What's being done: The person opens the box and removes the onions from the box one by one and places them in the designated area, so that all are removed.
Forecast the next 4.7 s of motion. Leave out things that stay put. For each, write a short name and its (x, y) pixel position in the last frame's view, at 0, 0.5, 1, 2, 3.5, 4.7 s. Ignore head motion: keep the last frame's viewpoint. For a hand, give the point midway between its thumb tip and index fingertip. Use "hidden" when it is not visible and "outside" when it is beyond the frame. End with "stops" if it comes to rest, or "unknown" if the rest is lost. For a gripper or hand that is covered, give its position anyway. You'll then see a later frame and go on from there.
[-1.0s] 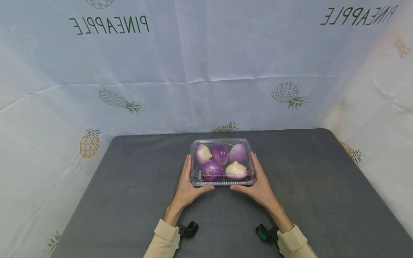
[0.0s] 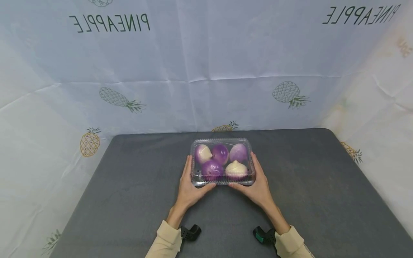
left hand: (202, 170) (200, 170) (198, 169) (195, 168) (191, 171) (192, 177)
right hand: (242, 169) (243, 168) (244, 168) (249, 166) (249, 168) (248, 188)

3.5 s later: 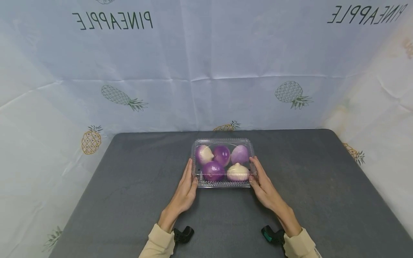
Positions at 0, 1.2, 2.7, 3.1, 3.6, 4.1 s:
dark purple onion: (213, 171) (215, 178) (215, 184) stops
pale lilac onion: (240, 155) (242, 160) (243, 165) stops
left hand: (193, 170) (193, 177) (201, 183) stops
right hand: (251, 168) (250, 188) (258, 157) (260, 140) (261, 126) (258, 122)

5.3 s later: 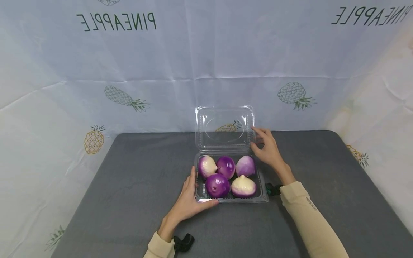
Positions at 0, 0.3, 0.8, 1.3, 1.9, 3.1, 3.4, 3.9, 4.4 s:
dark purple onion: (217, 186) (217, 186) (217, 186) (217, 186) (218, 187) (217, 187) (217, 186) (220, 179) (240, 164)
right hand: (253, 136) (244, 144) (233, 171) (222, 190) (218, 191) (217, 189) (218, 189) (220, 183) (240, 168)

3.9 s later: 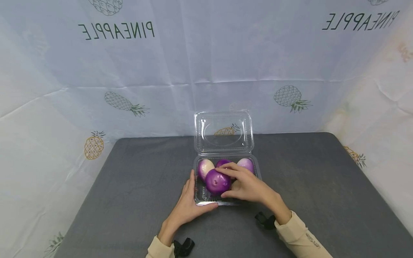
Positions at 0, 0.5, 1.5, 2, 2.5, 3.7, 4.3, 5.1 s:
dark purple onion: (218, 181) (238, 165) (273, 154) (282, 157) (283, 161) stops
right hand: (219, 185) (238, 169) (277, 156) (285, 159) (286, 163) (284, 165) (285, 165) (288, 162)

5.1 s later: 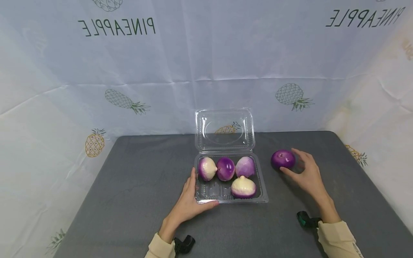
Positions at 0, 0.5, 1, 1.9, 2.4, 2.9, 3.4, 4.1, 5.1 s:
right hand: (289, 161) (280, 158) (263, 163) (243, 165) (244, 165) (244, 165) (243, 164) (244, 163) (244, 168)

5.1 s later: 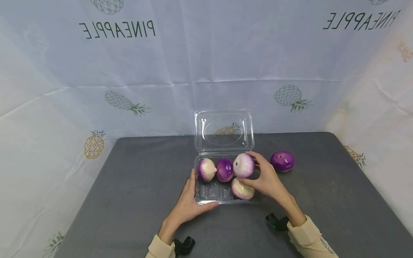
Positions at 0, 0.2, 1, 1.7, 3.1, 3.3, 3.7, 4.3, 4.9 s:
pale lilac onion: (243, 166) (245, 164) (261, 160) (286, 157) (310, 156) (309, 157) (307, 159) (306, 161) (306, 162)
right hand: (244, 168) (245, 167) (261, 163) (289, 159) (314, 157) (314, 158) (312, 160) (311, 162) (311, 163)

